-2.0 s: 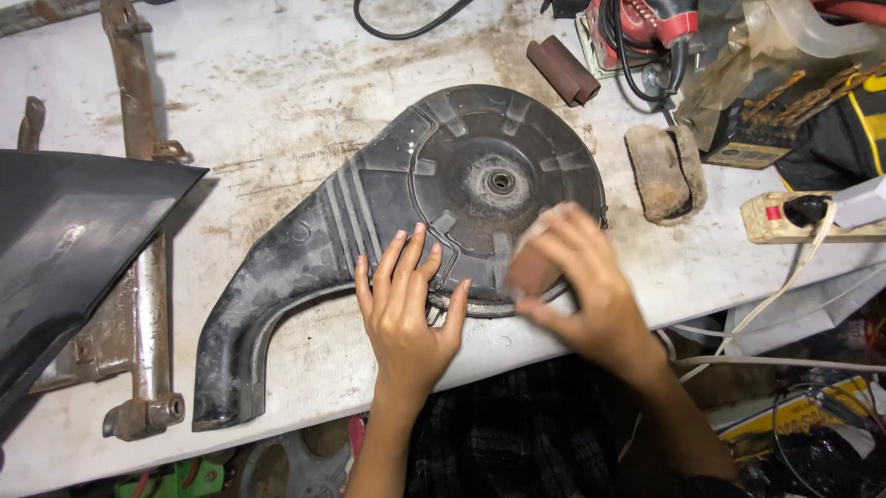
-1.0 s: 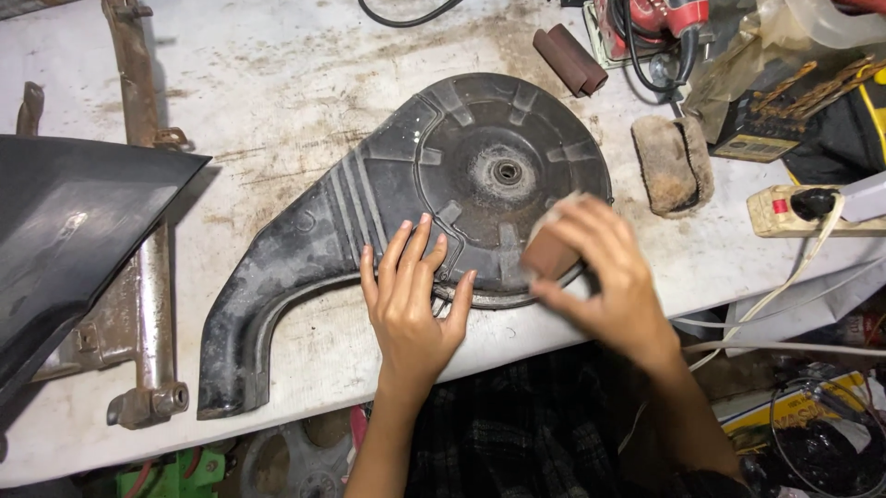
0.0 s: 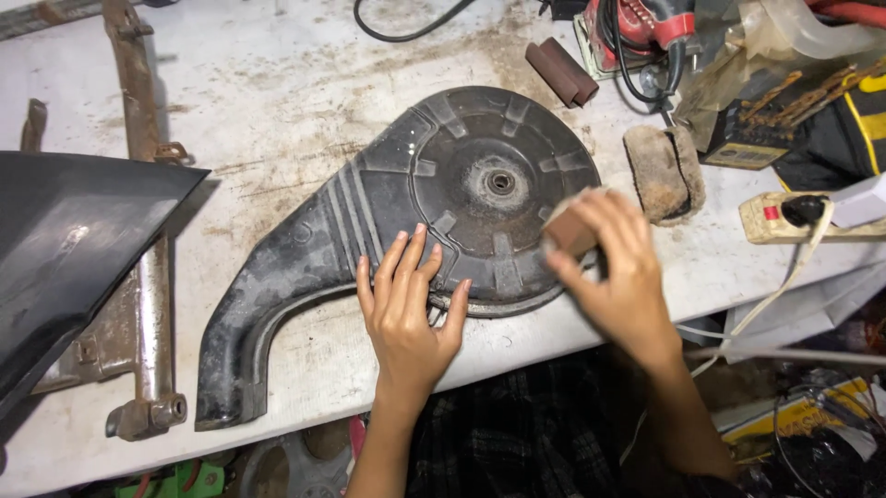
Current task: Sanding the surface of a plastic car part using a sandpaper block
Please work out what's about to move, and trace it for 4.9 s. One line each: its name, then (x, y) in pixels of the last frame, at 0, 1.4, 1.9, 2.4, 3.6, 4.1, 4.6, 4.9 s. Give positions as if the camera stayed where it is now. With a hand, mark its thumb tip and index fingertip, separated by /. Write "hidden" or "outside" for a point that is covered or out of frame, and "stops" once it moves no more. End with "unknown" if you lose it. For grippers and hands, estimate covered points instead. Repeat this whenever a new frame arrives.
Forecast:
curled brown sandpaper piece: (574, 225) (526, 270) (547, 245) (551, 236) (526, 270) (536, 255) (575, 210) (529, 264)
right hand: (546, 260)/(570, 208) (501, 310)/(518, 244) (519, 288)/(541, 227) (520, 280)/(543, 220) (499, 314)/(519, 244) (510, 300)/(529, 233) (541, 249)/(568, 198) (507, 305)/(523, 238)

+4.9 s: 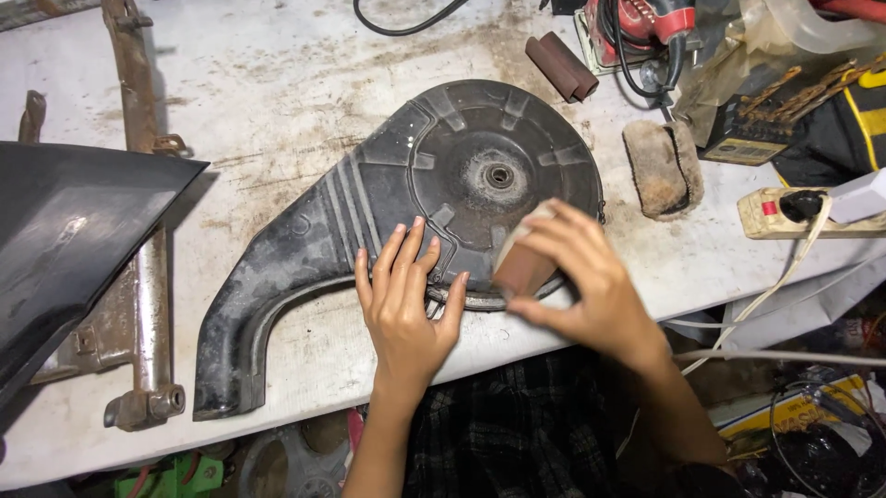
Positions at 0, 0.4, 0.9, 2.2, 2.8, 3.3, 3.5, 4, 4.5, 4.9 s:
curled brown sandpaper piece: (529, 257) (528, 259) (565, 224) (585, 208) (552, 232) (541, 252) (590, 203) (573, 215) (544, 242) (551, 238)
right hand: (506, 298)/(523, 232) (504, 296)/(523, 230) (533, 262)/(554, 208) (552, 244)/(577, 198) (526, 269)/(551, 213) (516, 289)/(536, 225) (554, 235)/(581, 186) (545, 252)/(571, 198) (521, 280)/(544, 218) (524, 277)/(550, 218)

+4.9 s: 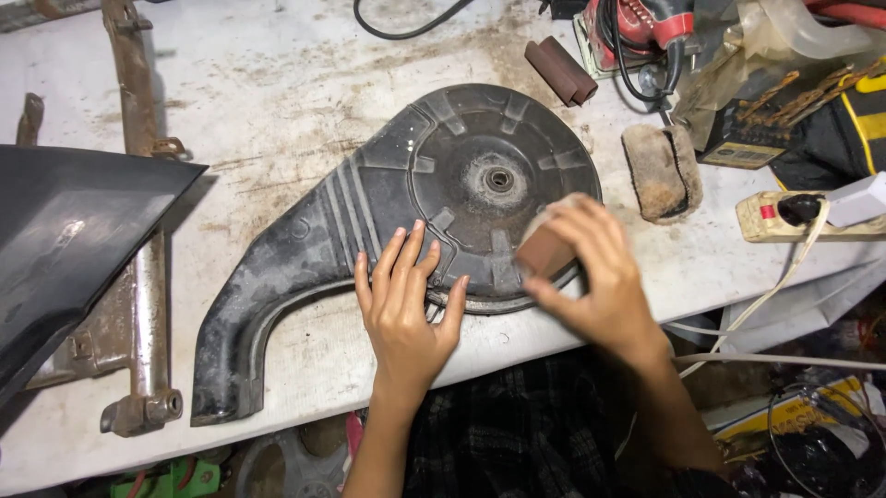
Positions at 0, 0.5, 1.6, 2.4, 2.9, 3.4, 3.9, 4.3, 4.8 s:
curled brown sandpaper piece: (550, 242) (535, 260) (568, 216) (564, 204) (556, 192) (518, 228) (512, 251) (514, 258) (528, 252)
right hand: (523, 281)/(548, 222) (511, 297)/(532, 233) (536, 249)/(566, 199) (533, 242)/(556, 191) (522, 229)/(541, 178) (498, 267)/(512, 209) (491, 290)/(503, 227) (496, 296)/(507, 233) (506, 294)/(520, 232)

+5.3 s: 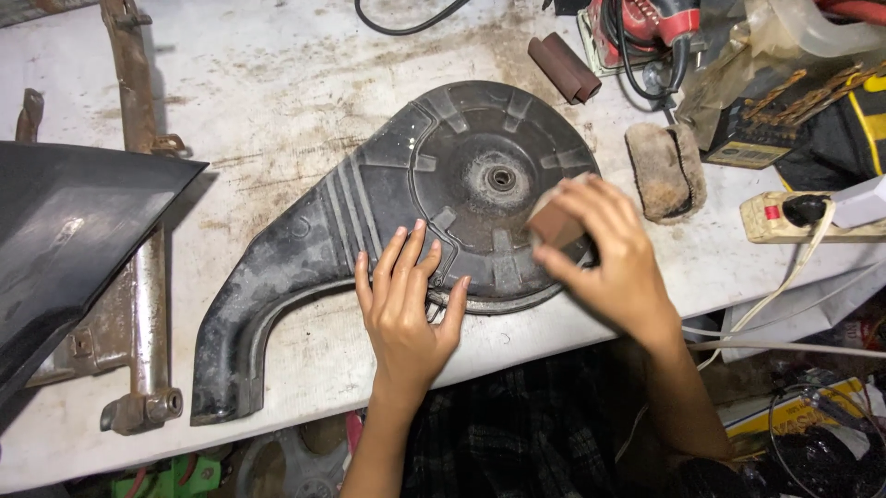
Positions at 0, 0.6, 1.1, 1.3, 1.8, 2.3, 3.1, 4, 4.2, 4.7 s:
curled brown sandpaper piece: (559, 216) (553, 229) (532, 263) (574, 223) (587, 220) (556, 254) (568, 247) (535, 276) (582, 231) (580, 233)
right hand: (529, 258)/(547, 202) (523, 270)/(545, 211) (509, 300)/(529, 237) (543, 257)/(569, 206) (553, 251)/(579, 201) (529, 289)/(554, 233) (533, 284)/(563, 229) (511, 308)/(538, 249) (546, 266)/(576, 216) (545, 263)/(574, 214)

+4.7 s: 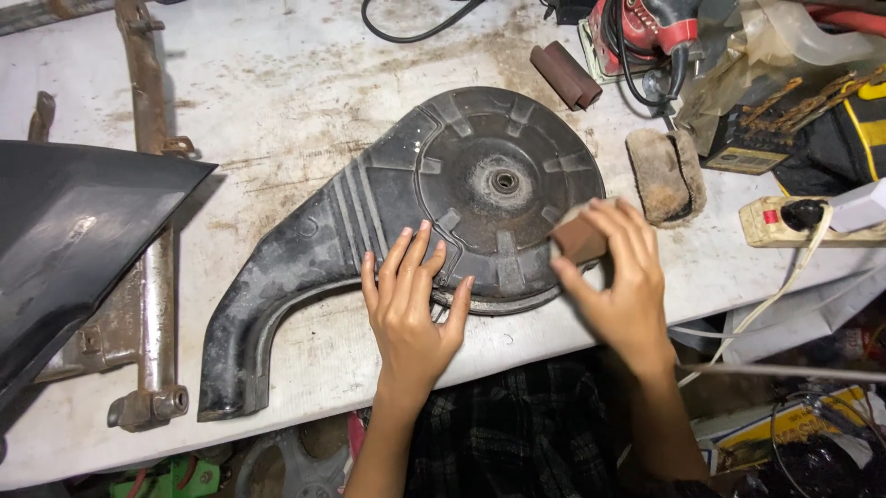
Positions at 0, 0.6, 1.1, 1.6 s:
curled brown sandpaper piece: (581, 235) (530, 283) (532, 273) (568, 235)
right hand: (548, 265)/(576, 217) (504, 320)/(525, 253) (508, 314)/(526, 249) (540, 271)/(562, 220)

